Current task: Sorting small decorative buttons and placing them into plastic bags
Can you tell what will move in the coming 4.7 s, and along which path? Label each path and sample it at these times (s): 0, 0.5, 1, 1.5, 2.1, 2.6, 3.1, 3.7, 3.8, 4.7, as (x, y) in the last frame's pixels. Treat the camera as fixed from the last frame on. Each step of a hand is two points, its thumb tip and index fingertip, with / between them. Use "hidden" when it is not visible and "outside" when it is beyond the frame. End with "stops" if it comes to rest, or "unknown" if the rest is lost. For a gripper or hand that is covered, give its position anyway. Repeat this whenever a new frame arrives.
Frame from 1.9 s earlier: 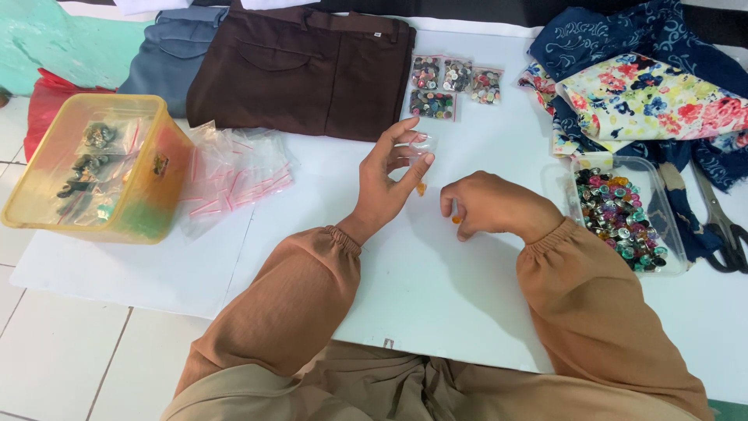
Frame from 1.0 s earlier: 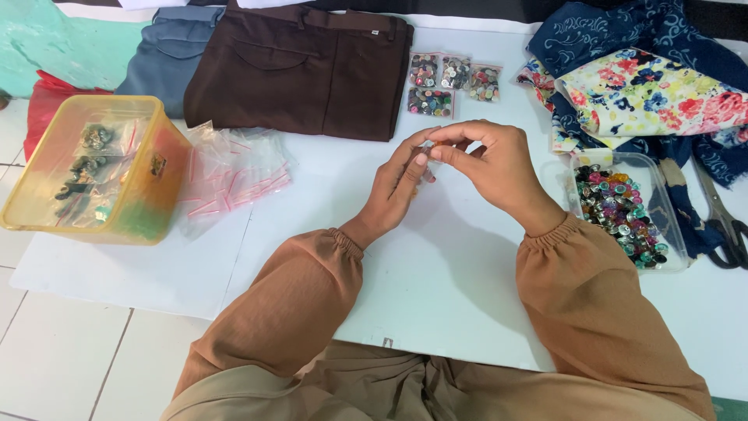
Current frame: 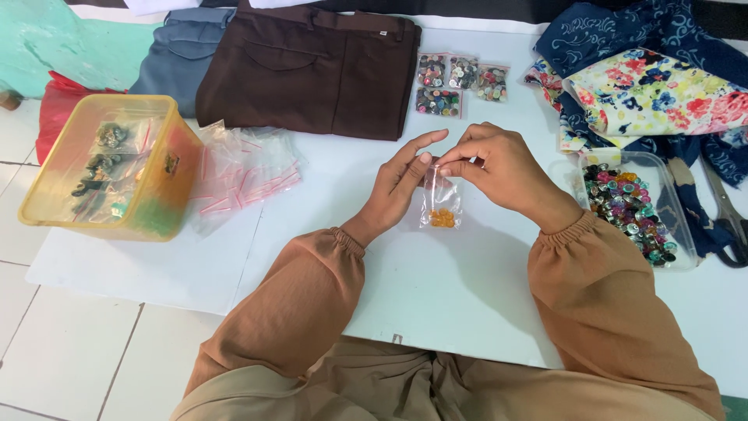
small clear zip bag with orange buttons: (441, 199) (404, 179) (249, 207) (40, 173) (114, 186) (153, 193) hidden hidden hidden hidden
left hand: (423, 155)/(443, 132) (412, 185)/(411, 162) (245, 221)/(228, 194) (25, 198)/(29, 201) (91, 183)/(60, 172) (130, 201)/(149, 200) (137, 170)/(133, 128) (595, 211)/(615, 194) (611, 223)/(617, 205) (596, 204)/(599, 211)
right hand: (444, 166)/(441, 164) (410, 156)/(410, 153) (276, 191)/(268, 163) (58, 175)/(71, 117) (142, 164)/(138, 171) (145, 173)/(144, 182) (361, 206)/(352, 197) (644, 218)/(633, 205) (645, 233)/(634, 219) (613, 238)/(612, 231)

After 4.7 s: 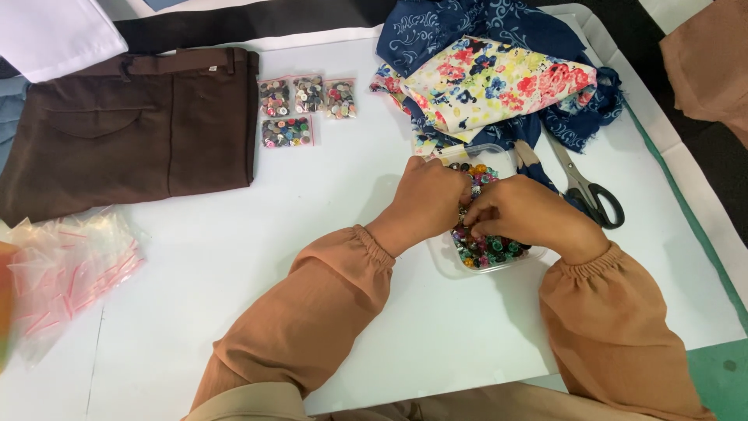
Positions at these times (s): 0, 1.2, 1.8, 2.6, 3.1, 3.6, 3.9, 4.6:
left hand: (448, 203)/(453, 209) (457, 210)/(468, 190) (349, 223)/(354, 218) (340, 234)/(331, 200) (449, 205)/(453, 202) (449, 204)/(453, 202) (441, 191)/(442, 192) (460, 206)/(459, 206)
right hand: (470, 232)/(470, 224) (478, 216)/(482, 210) (384, 221)/(377, 216) (351, 221)/(343, 215) (474, 205)/(471, 196) (472, 207)/(472, 203) (481, 191)/(474, 184) (487, 204)/(482, 195)

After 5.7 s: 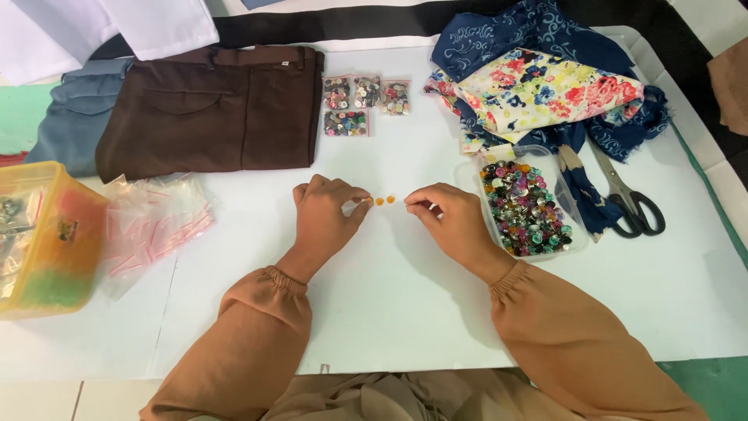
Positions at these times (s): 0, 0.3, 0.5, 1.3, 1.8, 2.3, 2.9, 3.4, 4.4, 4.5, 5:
left hand: (363, 205)/(365, 201) (371, 215)/(374, 210) (371, 215)/(373, 204) (474, 188)/(482, 179) (486, 193)/(487, 182) (483, 185)/(484, 183) (483, 182)/(486, 180) (393, 194)/(394, 186) (400, 197)/(406, 180) (426, 195)/(436, 178) (488, 168)/(491, 175)
right hand: (411, 205)/(407, 203) (396, 204)/(394, 201) (396, 205)/(393, 201) (537, 166)/(528, 160) (495, 194)/(499, 182) (499, 184)/(505, 176) (513, 164)/(515, 159) (443, 195)/(437, 190) (526, 155)/(520, 144) (539, 157)/(532, 149) (524, 171)/(518, 163)

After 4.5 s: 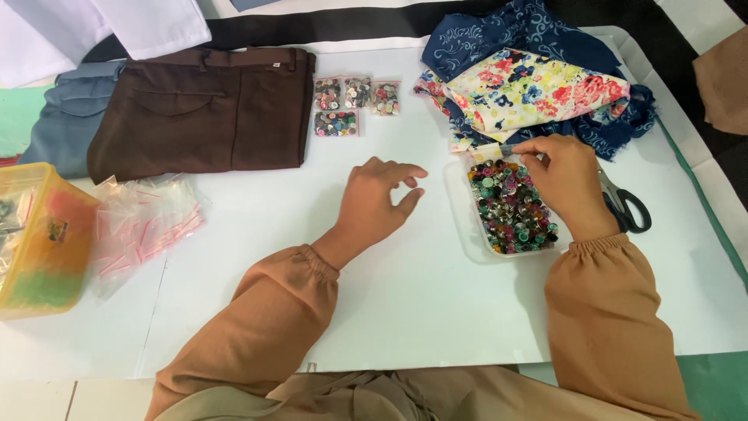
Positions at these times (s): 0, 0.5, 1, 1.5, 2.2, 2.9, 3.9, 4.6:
small empty clear zip bag: hidden hidden hidden hidden hidden hidden (110, 244) (82, 263)
left hand: (414, 194)/(423, 177) (477, 168)/(480, 174) (482, 167)/(486, 169) (476, 171)/(487, 147) (356, 225)/(353, 209) (344, 219)/(342, 201) (116, 250)/(105, 238) (97, 250)/(68, 247)
right hand: (527, 156)/(520, 148) (514, 170)/(507, 163) (512, 177)/(506, 168) (516, 161)/(509, 157) (392, 217)/(384, 217) (395, 207)/(389, 202) (128, 232)/(116, 235) (129, 242)/(97, 232)

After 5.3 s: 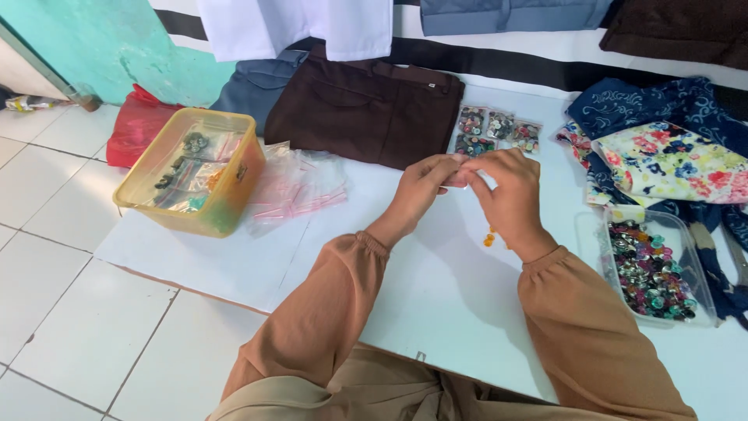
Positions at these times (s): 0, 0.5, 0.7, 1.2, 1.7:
small empty clear zip bag: (456, 178) (471, 191) (466, 186) (467, 197) (454, 192)
left hand: (460, 161)/(464, 157) (471, 175)/(467, 170) (473, 185)/(456, 182) (492, 212)/(485, 173) (483, 205)/(466, 176)
right hand: (463, 174)/(462, 169) (487, 171)/(488, 154) (478, 174)/(475, 172) (486, 198)/(477, 190) (508, 190)/(502, 186)

